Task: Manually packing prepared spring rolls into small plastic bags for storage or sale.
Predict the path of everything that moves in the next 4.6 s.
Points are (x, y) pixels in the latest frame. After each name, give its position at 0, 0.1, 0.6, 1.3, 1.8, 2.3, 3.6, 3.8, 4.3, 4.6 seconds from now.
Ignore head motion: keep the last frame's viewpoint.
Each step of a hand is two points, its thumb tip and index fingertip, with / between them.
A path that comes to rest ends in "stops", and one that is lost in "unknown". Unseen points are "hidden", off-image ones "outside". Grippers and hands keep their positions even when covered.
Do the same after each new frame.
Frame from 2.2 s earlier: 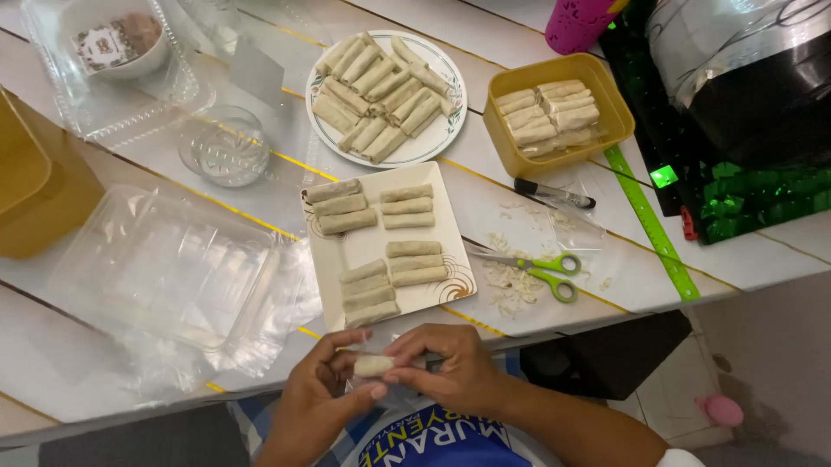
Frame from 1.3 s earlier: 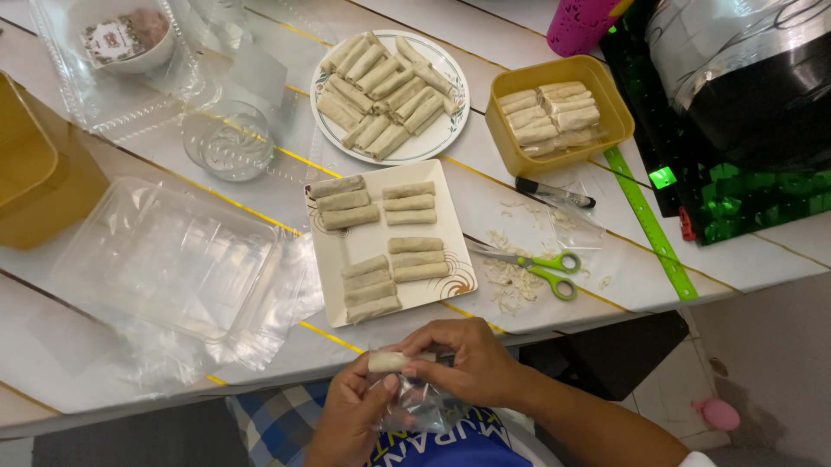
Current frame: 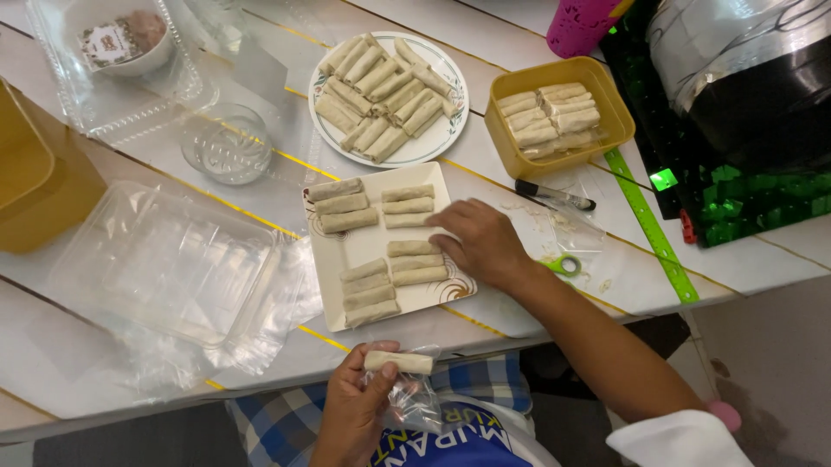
small clear plastic bag: (413, 392) (411, 391) (410, 392) (403, 391) (407, 397) (405, 394) (398, 396) (399, 392) (395, 389) (398, 384)
spring roll: (399, 363) (397, 363) (395, 364) (386, 362) (394, 366) (393, 367) (381, 375) (380, 374) hidden hidden
spring roll: (409, 221) (409, 220) (408, 220) (411, 284) (405, 346) (404, 349) (373, 363) (372, 364) (362, 371) (359, 371)
left hand: (396, 362)/(398, 347) (395, 362)/(397, 346) (391, 365)/(393, 349) (382, 365)/(385, 349) (390, 370)/(388, 350) (390, 370)/(390, 348) (374, 370)/(377, 354) (382, 371)/(382, 348) (374, 375)/(375, 353) (371, 376)/(372, 353)
right hand: (431, 236)/(429, 225) (426, 234)/(422, 223) (415, 225)/(421, 219) (427, 291)/(419, 281) (421, 346)/(412, 343) (419, 348)/(415, 348) (412, 368)/(394, 348) (392, 378)/(383, 357) (399, 346)/(401, 345) (398, 346)/(390, 332)

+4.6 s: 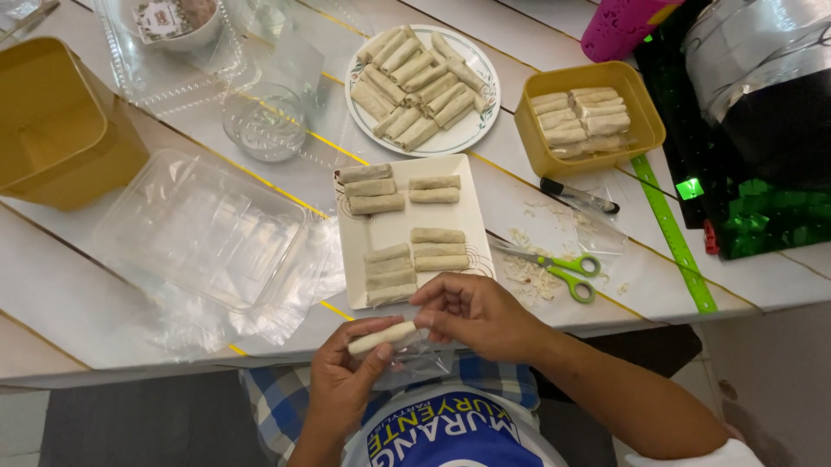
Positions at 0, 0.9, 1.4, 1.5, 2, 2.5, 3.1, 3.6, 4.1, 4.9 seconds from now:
small clear plastic bag: (415, 357) (412, 354) (418, 346) (419, 346) (428, 314) (444, 280) (440, 274) (429, 314) (430, 367) (430, 360)
spring roll: (382, 337) (380, 339) (387, 330) (391, 328) (417, 296) (440, 269) (437, 276) (425, 307) (416, 353) (416, 341)
left hand: (390, 347)/(391, 326) (384, 348)/(389, 326) (387, 332)/(396, 318) (386, 328)/(397, 316) (405, 290)/(416, 288) (428, 255)/(436, 259) (423, 256)/(431, 262) (425, 276)/(431, 281) (398, 363)/(406, 323) (414, 349)/(416, 328)
right hand: (419, 320)/(411, 308) (420, 313)/(417, 313) (428, 305)/(414, 310) (427, 302)/(415, 310) (449, 275)/(437, 279) (475, 259)/(458, 263) (469, 262)/(450, 268) (434, 307)/(436, 302) (431, 341)/(431, 341) (436, 332)/(433, 329)

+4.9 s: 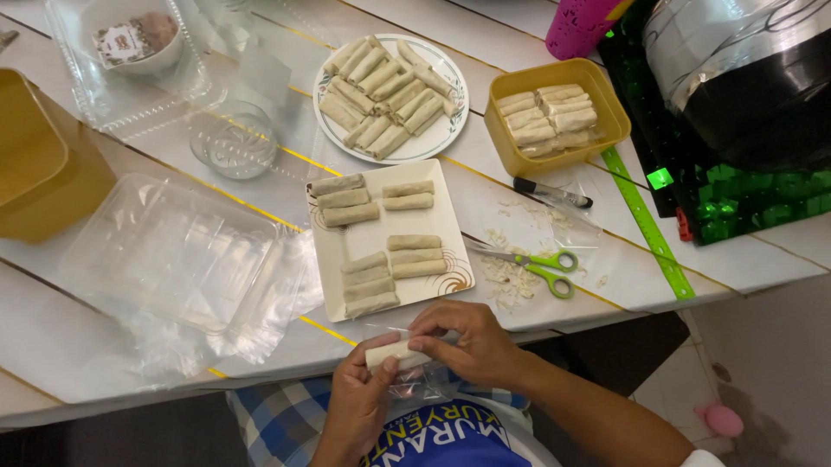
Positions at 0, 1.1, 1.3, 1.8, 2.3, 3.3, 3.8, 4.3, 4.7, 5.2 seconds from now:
left hand: (395, 359)/(397, 337) (391, 351)/(393, 331) (389, 351)/(391, 331) (388, 353)/(390, 333) (388, 349)/(390, 332) (386, 351)/(388, 334) (387, 350)/(391, 333) (387, 352)/(391, 335) (389, 353)/(391, 336) (377, 345)/(390, 334)
right hand: (412, 342)/(409, 339) (447, 304)/(443, 292) (455, 296)/(451, 287) (453, 227)/(458, 207) (424, 210)/(421, 191) (423, 219)/(419, 206) (415, 210)/(411, 195) (414, 217)/(407, 206) (423, 221)/(419, 213) (429, 256)/(432, 256)

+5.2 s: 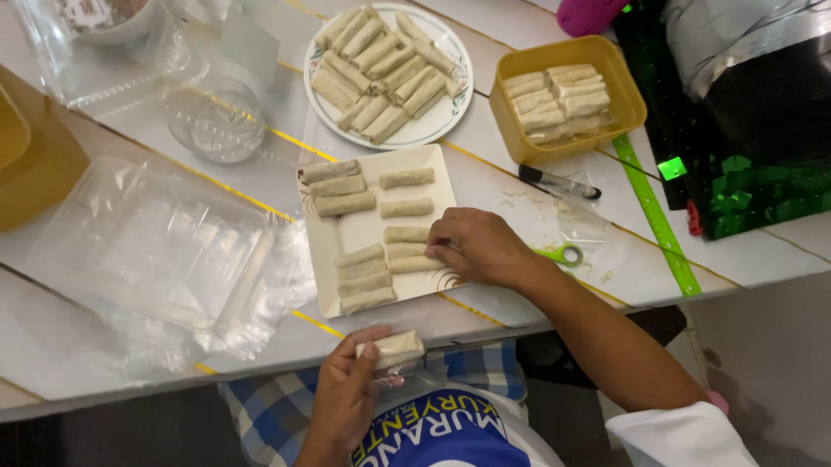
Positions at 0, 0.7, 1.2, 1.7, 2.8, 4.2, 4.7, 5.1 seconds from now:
spring roll: (417, 263) (414, 268) (412, 272) (424, 304) (430, 321) (437, 331) (425, 333) (426, 320)
spring roll: (412, 250) (411, 252) (414, 256) (412, 273) (413, 255) stops
left hand: (376, 346)/(389, 333) (383, 358)/(390, 328) (394, 363)/(394, 336) (395, 360)/(392, 330) (402, 364)/(403, 333) (399, 371)/(397, 338) stops
right hand: (430, 252)/(434, 251) (422, 254)/(429, 255) (421, 269)/(426, 253) (439, 314)/(428, 298) (443, 323)/(428, 315) (456, 329)/(440, 323) (439, 333)/(429, 324) (439, 322)/(427, 311)

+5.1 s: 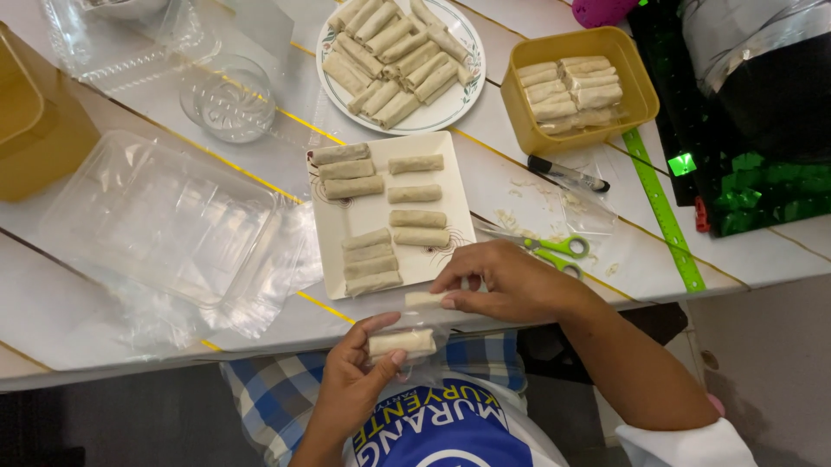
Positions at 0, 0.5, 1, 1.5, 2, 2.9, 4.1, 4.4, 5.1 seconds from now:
spring roll: (432, 300) (428, 316) (429, 313) (428, 280) (432, 260) stops
left hand: (404, 352)/(400, 316) (405, 351)/(401, 314) (405, 355)/(401, 319) (398, 350)/(390, 314) (394, 345)/(388, 310) (401, 345)/(397, 316) (373, 336)/(394, 332) (374, 333)/(394, 321) (373, 334)/(387, 327)
right hand: (445, 303)/(433, 293) (444, 312)/(429, 309) (441, 312)/(429, 304) (444, 284)/(432, 272) (440, 261)/(436, 252) (412, 333)/(415, 330) (424, 314)/(423, 317) (430, 326)/(403, 308) (399, 355)/(396, 347)

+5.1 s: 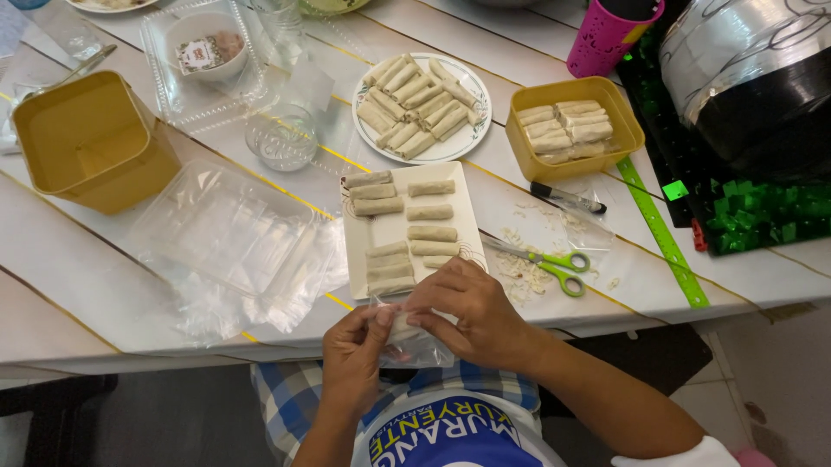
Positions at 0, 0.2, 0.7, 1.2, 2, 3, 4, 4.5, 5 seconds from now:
small clear plastic bag: (414, 335) (415, 334) (413, 334) (404, 339) (403, 347) (408, 342) (411, 350) stops
spring roll: (408, 332) hidden hidden hidden (399, 336) (401, 339) (405, 352) (403, 349) (400, 357)
spring roll: (406, 322) (410, 325) (404, 327) (397, 330) (396, 327) (403, 327) (407, 343) (403, 337) (400, 344)
left hand: (388, 313)/(401, 311) (388, 315)/(401, 309) (392, 319)/(399, 307) (392, 320)/(400, 312) (405, 337)/(399, 317) (407, 354)/(392, 310) (409, 343)/(409, 329) (416, 357)/(404, 322) (409, 358)/(403, 335)
right hand: (408, 316)/(406, 310) (403, 332)/(396, 308) (398, 314)/(405, 309) (401, 315)/(404, 313) (401, 314)/(404, 312) (408, 311)/(418, 318) (424, 335)/(426, 334) (423, 349)/(426, 329) (426, 342)/(428, 338)

